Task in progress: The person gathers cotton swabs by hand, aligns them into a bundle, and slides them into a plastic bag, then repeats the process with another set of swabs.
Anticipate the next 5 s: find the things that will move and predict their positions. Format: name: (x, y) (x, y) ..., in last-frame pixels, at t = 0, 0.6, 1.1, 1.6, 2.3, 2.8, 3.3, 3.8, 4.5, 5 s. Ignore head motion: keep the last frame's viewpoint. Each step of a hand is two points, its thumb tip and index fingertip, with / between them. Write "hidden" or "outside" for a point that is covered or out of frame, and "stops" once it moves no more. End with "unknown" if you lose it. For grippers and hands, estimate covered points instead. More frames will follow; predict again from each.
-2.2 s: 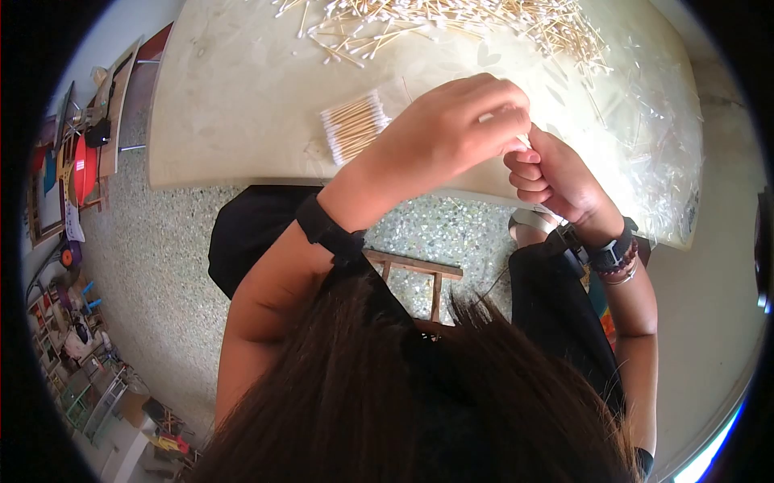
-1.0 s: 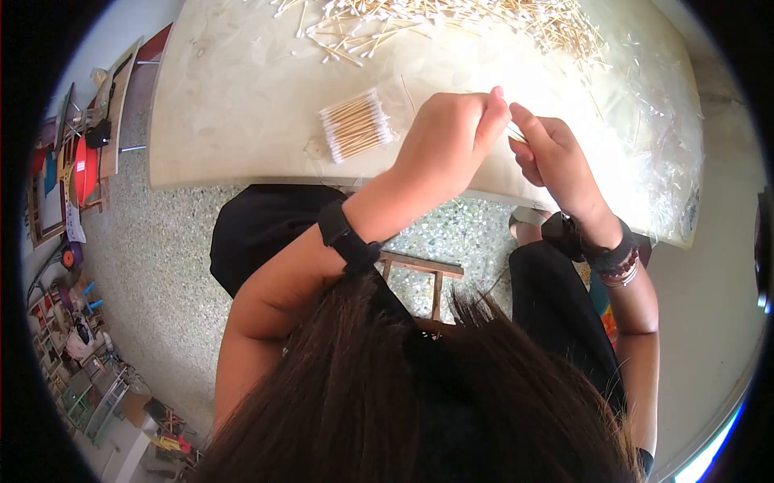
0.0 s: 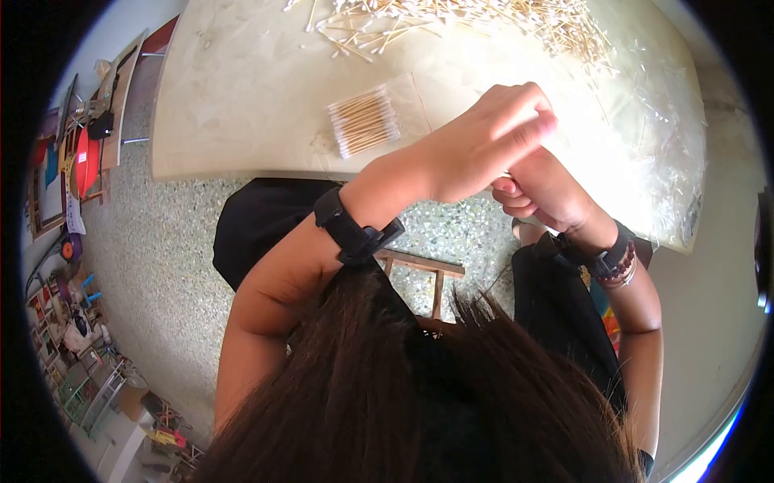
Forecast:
small bundle of cotton swabs: (505, 175) (489, 177) (480, 166) (497, 148) hidden hidden (501, 132) (502, 138) (511, 141) (508, 142)
clear plastic bag of cotton swabs: (364, 122) (364, 122) (367, 117) (369, 112) (465, 152) (466, 155) (479, 159) (488, 154) (492, 154) hidden
left hand: (549, 120)/(544, 126) (484, 49)/(528, 81) (443, 70)/(396, 86) (435, 113)/(413, 120) (466, 125)/(457, 124) (465, 130)/(460, 124) (491, 138)/(489, 127) (494, 146)/(499, 105) (497, 150)/(501, 101) unknown
right hand: (483, 142)/(510, 182) (470, 146)/(496, 199) (469, 144)/(496, 185) (493, 124)/(507, 167) (507, 121)/(516, 139) (499, 120)/(507, 133) (508, 119)/(508, 111) (514, 129)/(511, 113) (522, 152)/(522, 140) (522, 154)/(529, 147)

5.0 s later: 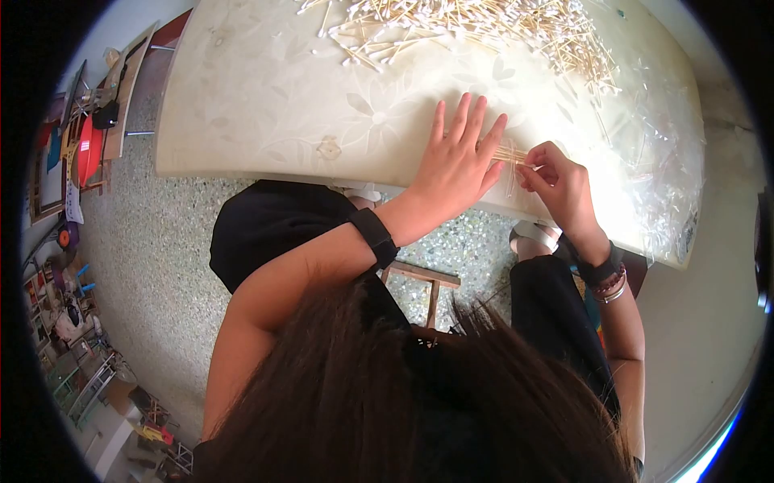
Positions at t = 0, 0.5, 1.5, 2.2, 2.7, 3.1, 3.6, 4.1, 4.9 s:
right hand: (523, 169)/(530, 163) (521, 167)/(528, 165) (525, 155)/(518, 148) (509, 148)/(506, 122) (522, 156)/(515, 119) (522, 166)/(514, 127) (533, 162)/(529, 144) (536, 163)/(541, 156) (522, 154)/(524, 135)

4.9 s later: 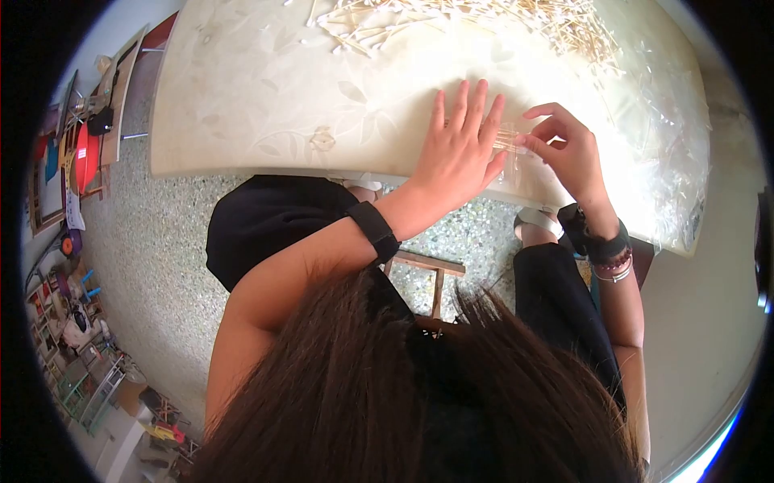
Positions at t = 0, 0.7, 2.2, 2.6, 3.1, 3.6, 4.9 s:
clear plastic bag of cotton swabs: (496, 151) (496, 151) (501, 149) (495, 152) (498, 149) (494, 150) (475, 141)
left hand: (502, 153)/(500, 97) (505, 152)/(500, 95) (498, 148)/(501, 96) (503, 157)/(496, 97) (503, 158)/(496, 95) (502, 154)/(491, 91) (492, 162)/(464, 88)
right hand: (525, 138)/(526, 119) (535, 143)/(525, 121) (531, 163)/(523, 114) (527, 163)/(525, 123) (528, 144)/(533, 93) (503, 135)/(500, 83) (514, 150)/(524, 98)

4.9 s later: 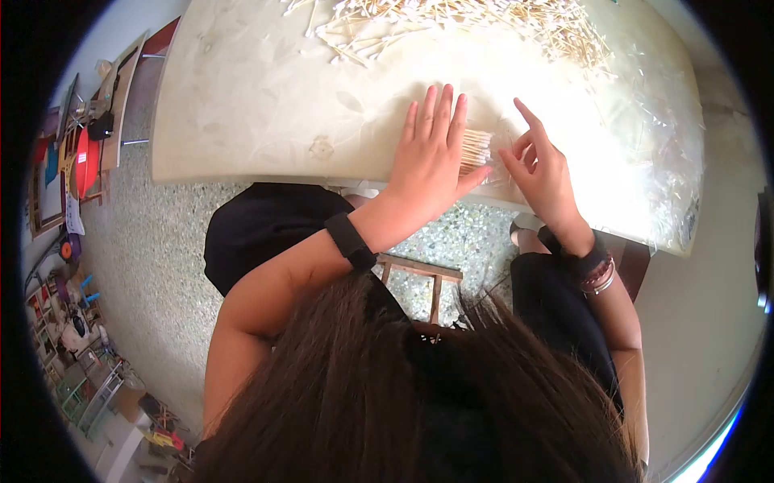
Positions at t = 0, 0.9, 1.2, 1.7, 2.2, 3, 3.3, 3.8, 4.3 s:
left hand: (486, 169)/(458, 97) (479, 189)/(463, 117) (483, 187)/(469, 116) (485, 187)/(474, 117) (487, 180)/(473, 114) (494, 189)/(479, 120) (494, 190)/(477, 116) (478, 193)/(464, 120) (497, 188)/(509, 143)
right hand: (507, 156)/(516, 105) (462, 213)/(494, 143) (456, 210)/(494, 134) (461, 214)/(489, 133) (467, 202)/(492, 126) (479, 208)/(485, 125) (479, 207)/(487, 129) (467, 208)/(487, 133) (509, 212)/(501, 147)

